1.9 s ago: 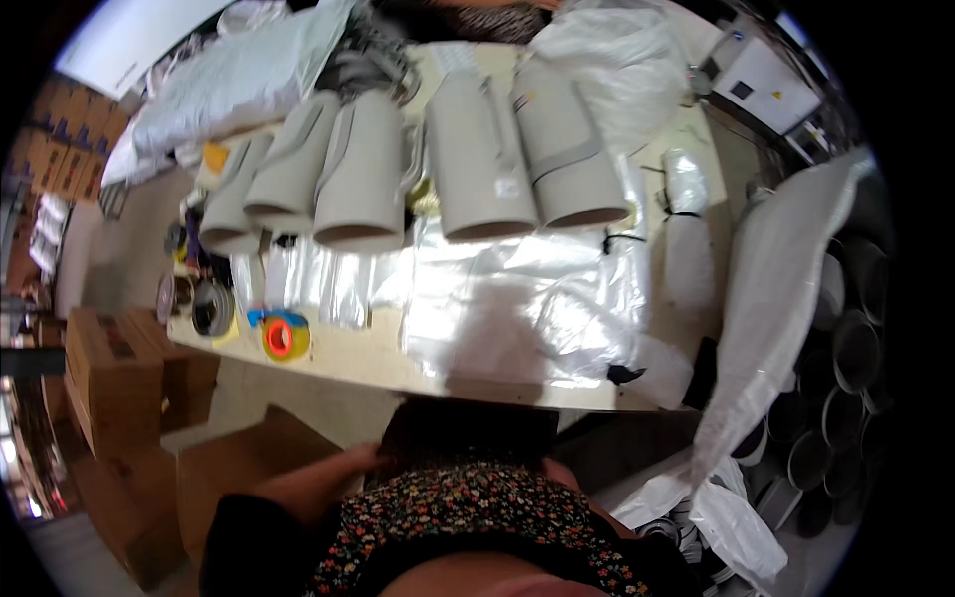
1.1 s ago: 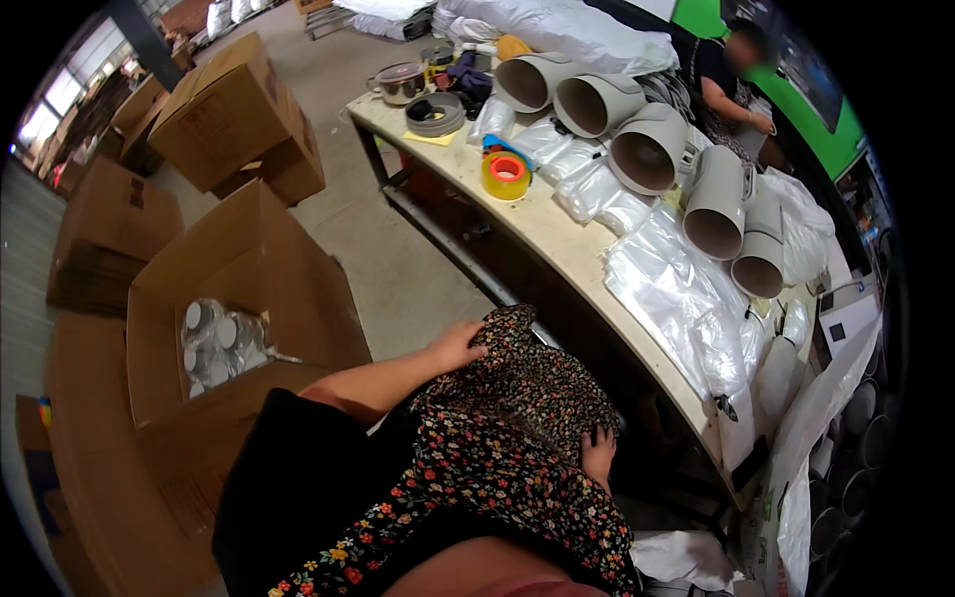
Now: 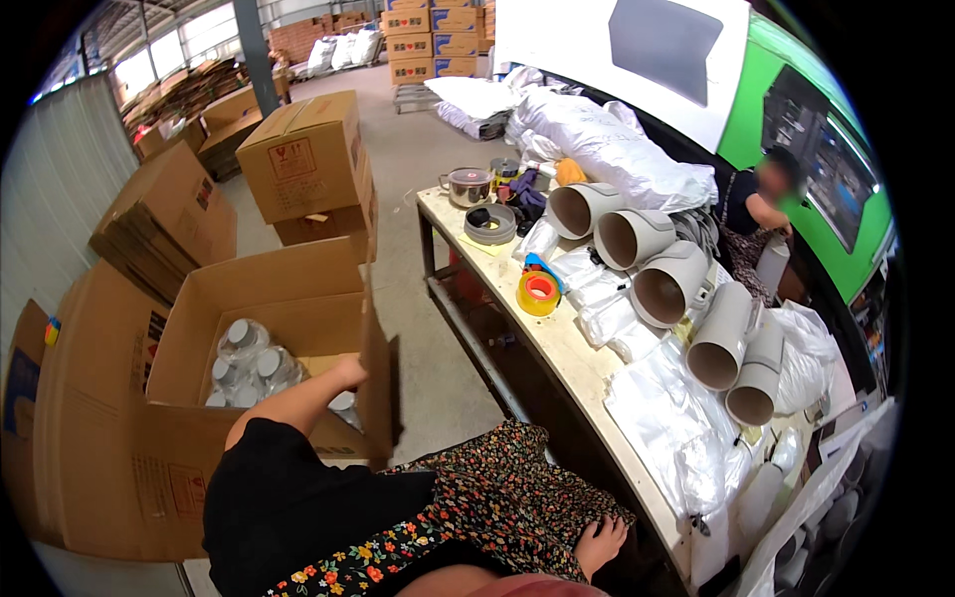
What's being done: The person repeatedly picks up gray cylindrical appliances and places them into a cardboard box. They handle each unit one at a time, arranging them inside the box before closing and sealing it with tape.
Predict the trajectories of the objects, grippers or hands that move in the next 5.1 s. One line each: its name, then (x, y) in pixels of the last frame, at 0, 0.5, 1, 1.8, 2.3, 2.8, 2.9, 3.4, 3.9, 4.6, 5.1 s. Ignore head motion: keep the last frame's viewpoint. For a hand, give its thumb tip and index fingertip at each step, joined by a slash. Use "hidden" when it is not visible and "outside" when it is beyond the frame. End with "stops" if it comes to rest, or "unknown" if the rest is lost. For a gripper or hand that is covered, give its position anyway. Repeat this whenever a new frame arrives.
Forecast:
open cardboard box: (276, 343) (354, 340) (373, 337) (379, 332) stops
left hand: (368, 374)/(363, 380) (492, 355)/(486, 361) (519, 326)/(515, 329) (504, 379)/(496, 364) (479, 379)/(474, 375) (490, 372)/(487, 368) (494, 370)/(491, 365) (492, 366)/(491, 356) (489, 366)/(489, 357) (488, 369)/(484, 364) (489, 373)/(483, 367)
right hand: (598, 526)/(608, 521) (598, 515)/(606, 512) (594, 507)/(601, 504) (590, 501)/(593, 495) (580, 516)/(579, 503) (590, 514)/(591, 513) (589, 512)/(591, 511) (596, 528)/(597, 526) (600, 529)/(601, 529) (589, 505)/(590, 505) (590, 499)/(592, 506)

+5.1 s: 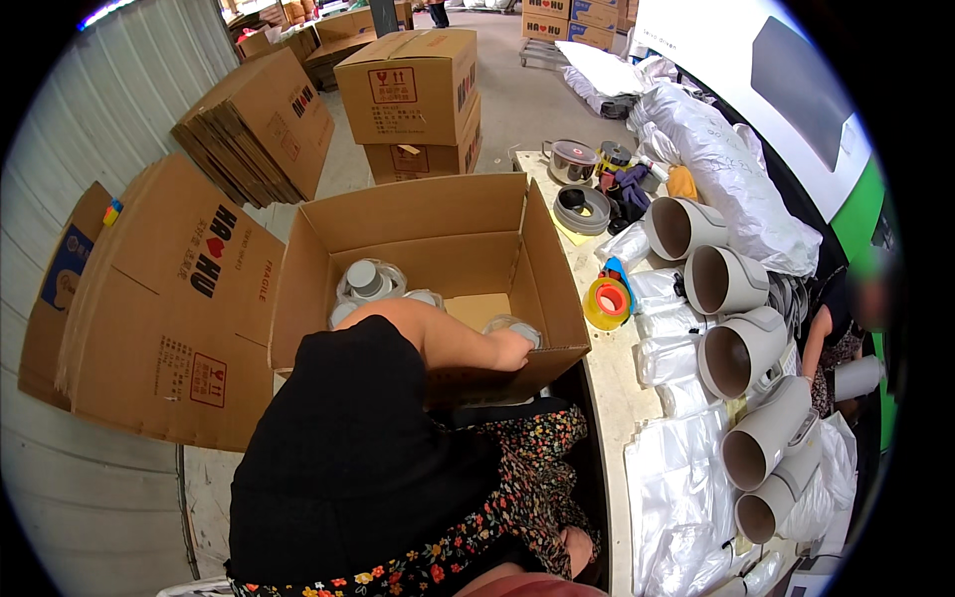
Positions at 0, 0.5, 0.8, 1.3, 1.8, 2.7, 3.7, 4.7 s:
open cardboard box: (430, 284) (476, 301) (477, 305) (483, 298) (492, 289) stops
gray thermos shell with handles: (767, 431) (767, 431) (767, 431) (763, 470) (642, 570) (620, 434) (587, 565) (597, 571)
left hand: (525, 363)/(521, 355) (515, 359)/(513, 345) (509, 358)/(508, 345) (515, 359)/(519, 339) (589, 547)/(646, 542) (600, 374)/(605, 387) (578, 523)/(612, 519) (590, 522)/(612, 523)
right hand: (568, 529)/(568, 536) (572, 530)/(573, 529) (712, 503)/(703, 492) (739, 527)/(745, 517) outside outside outside outside

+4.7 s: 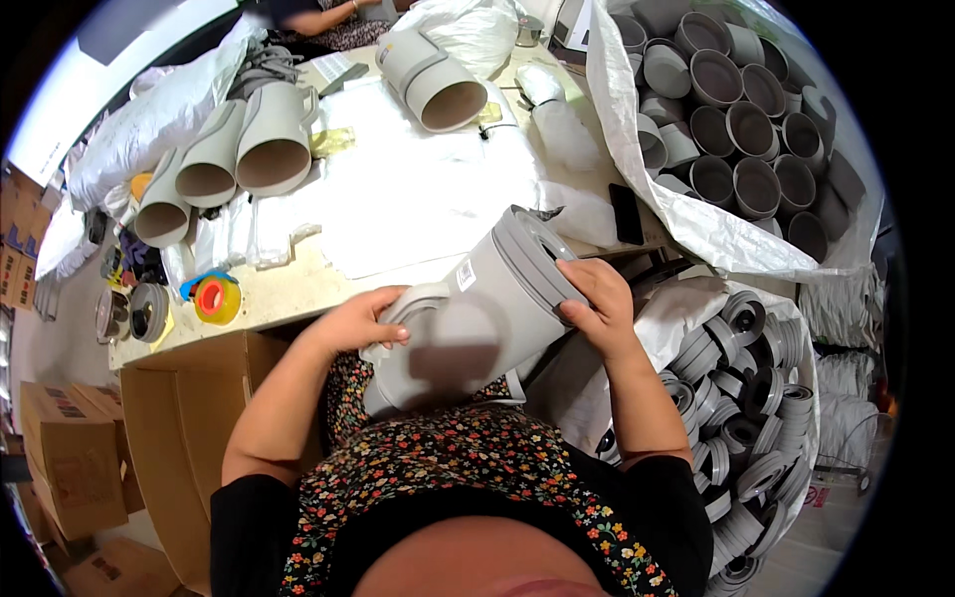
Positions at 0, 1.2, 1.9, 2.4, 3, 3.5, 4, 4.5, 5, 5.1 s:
gray thermos shell with handles: (466, 316) (457, 302) (472, 321) (472, 358) (456, 322) (480, 341) (420, 340) (448, 323) (442, 338) (449, 341)
round gray thermos base: (543, 257) (505, 230) (531, 258) (539, 324) (516, 253) (558, 265) (474, 292) (493, 282) (482, 283) (496, 285)
clear plastic bag: hidden hidden hidden hidden hidden hidden hidden (442, 212) (420, 217) (422, 222)
left hand: (407, 332)/(416, 300) (393, 343)/(390, 318) (409, 347)/(402, 320) (439, 369)/(431, 341) (412, 328)/(409, 317) (395, 311)/(384, 289) (386, 290)/(430, 278) (391, 294)/(426, 281) (386, 289)/(416, 270) (401, 281)/(425, 271)
right hand: (560, 302)/(560, 264) (612, 156)/(549, 124) (502, 150)/(462, 157) (469, 251)/(457, 287) (545, 213)/(527, 218) (624, 252)/(605, 286) (515, 284)/(505, 272) (440, 187)/(446, 178) (439, 194)/(440, 213) (454, 194)/(449, 210)

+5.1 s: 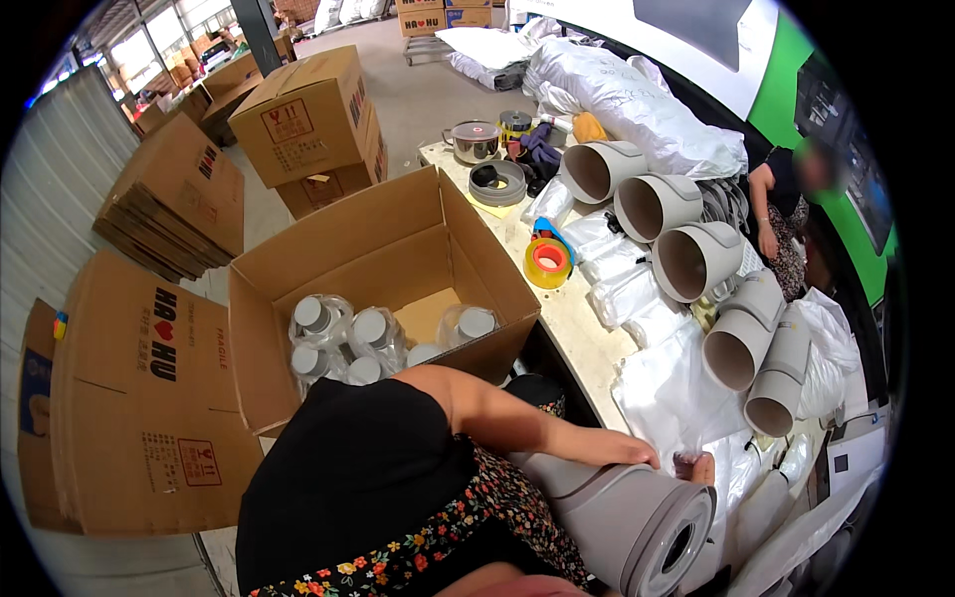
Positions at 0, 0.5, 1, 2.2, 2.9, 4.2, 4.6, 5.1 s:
gray thermos shell with handles: (612, 516) (618, 517) (618, 517) (635, 456) (380, 269) (385, 337) (390, 332) hidden
round gray thermos base: (676, 540) (674, 544) (674, 544) (712, 424) (438, 213) hidden hidden hidden
gray thermos cup cap: hidden hidden hidden hidden (311, 342) hidden (386, 323) hidden
clear plastic bag: (679, 440) (685, 452) (710, 422) (645, 453) (379, 275) (385, 342) (392, 337) hidden
left hand: (649, 458)/(652, 468) (682, 453)/(681, 441) (681, 402)/(680, 398) (561, 457)/(584, 437) (357, 242)/(359, 232) (406, 327)/(409, 316) (509, 401)/(532, 385) (521, 423)/(525, 426)
right hand: (709, 457)/(694, 458) (710, 456)/(700, 455) (719, 468)/(700, 461) (540, 519)/(541, 521) (481, 358)/(480, 342) (549, 506)/(555, 499) (646, 502)/(652, 497) outside

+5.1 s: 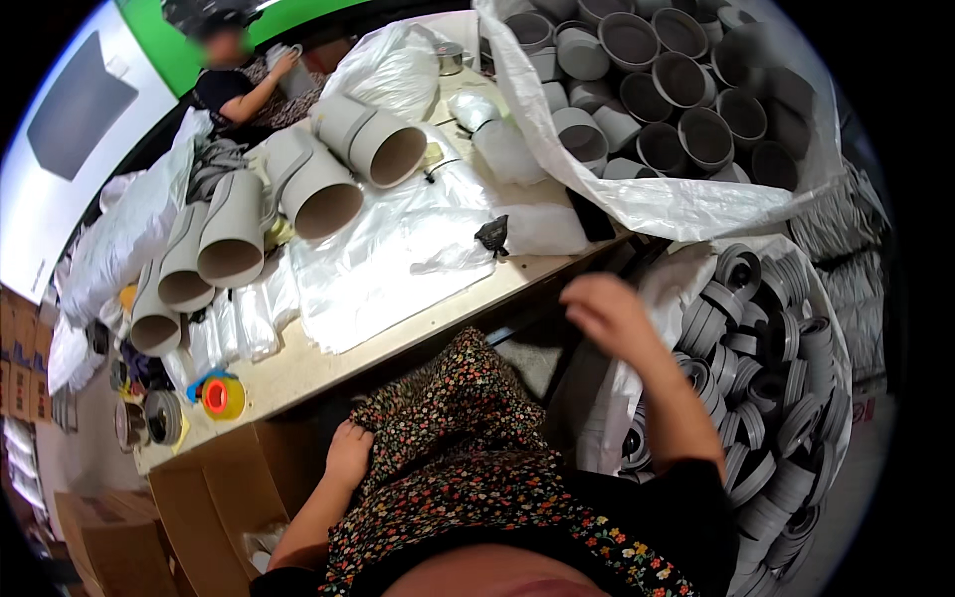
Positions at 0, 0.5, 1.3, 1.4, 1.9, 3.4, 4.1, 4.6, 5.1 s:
gray thermos shell with handles: (233, 227) (233, 227) (205, 321) (223, 376) (377, 377) (416, 410) (397, 419) (392, 421) (395, 430)
round gray thermos base: hidden hidden hidden hidden hidden (447, 334) (484, 408) (519, 379) (521, 287)
gray thermos cup cap: hidden hidden (481, 337) (444, 404) hidden hidden hidden hidden hidden
left hand: (363, 446)/(367, 441) (276, 419)/(265, 410) (123, 395)/(138, 380) (123, 420)/(138, 408) (313, 291)/(312, 275) (418, 440)/(415, 391) (402, 424)/(391, 384) (403, 424)/(390, 384) (408, 428)/(397, 390)
right hand: (578, 311)/(574, 295) (662, 140)/(653, 131) (518, 337)/(508, 314) (475, 394)/(463, 385) (696, 333)/(688, 329) (523, 341)/(512, 286) (510, 360)/(511, 342) (526, 328)/(529, 313) (539, 293)/(541, 269)

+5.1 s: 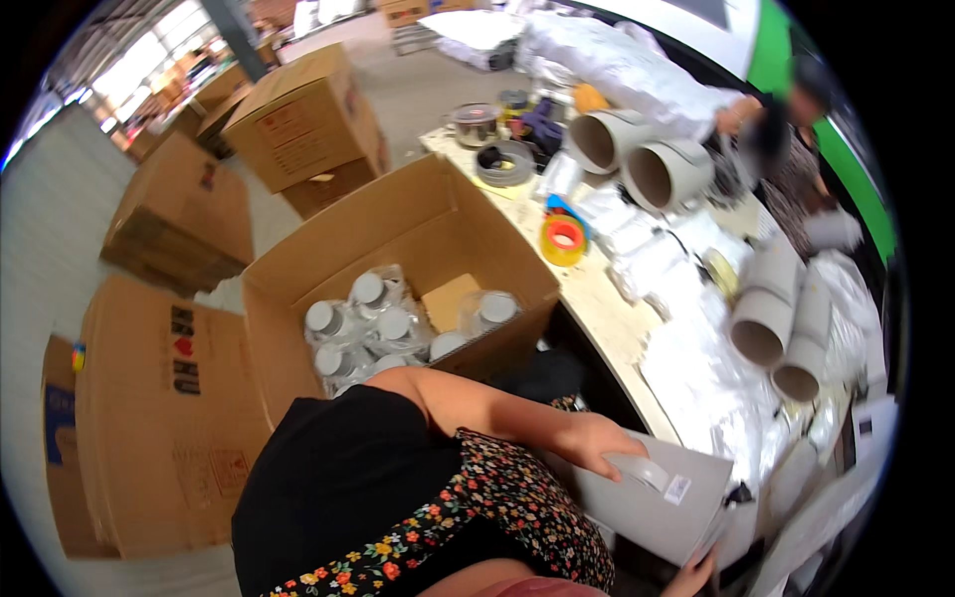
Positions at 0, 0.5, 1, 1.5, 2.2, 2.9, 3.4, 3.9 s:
gray thermos shell with handles: (645, 493) (702, 497) (707, 504) (694, 486) (694, 466) (665, 465) stops
round gray thermos base: (713, 534) (745, 518) (748, 513) (746, 486) (743, 492) (722, 505) stops
clear plastic bag: hidden hidden hidden hidden hidden (713, 427) (752, 420) (667, 439)
left hand: (613, 477)/(641, 456) (612, 473)/(645, 459) (587, 512)/(630, 494) (582, 522)/(613, 521) (630, 455)/(653, 439) (685, 445)/(690, 432) (719, 415)/(718, 410) (566, 408)/(572, 411)
right hand: (696, 542)/(713, 537) (700, 543)/(736, 523) (708, 531)/(735, 513) (734, 509)/(734, 497) (756, 504)/(743, 494) (715, 436)/(711, 435) (729, 510)/(732, 503) (602, 526)/(610, 529)

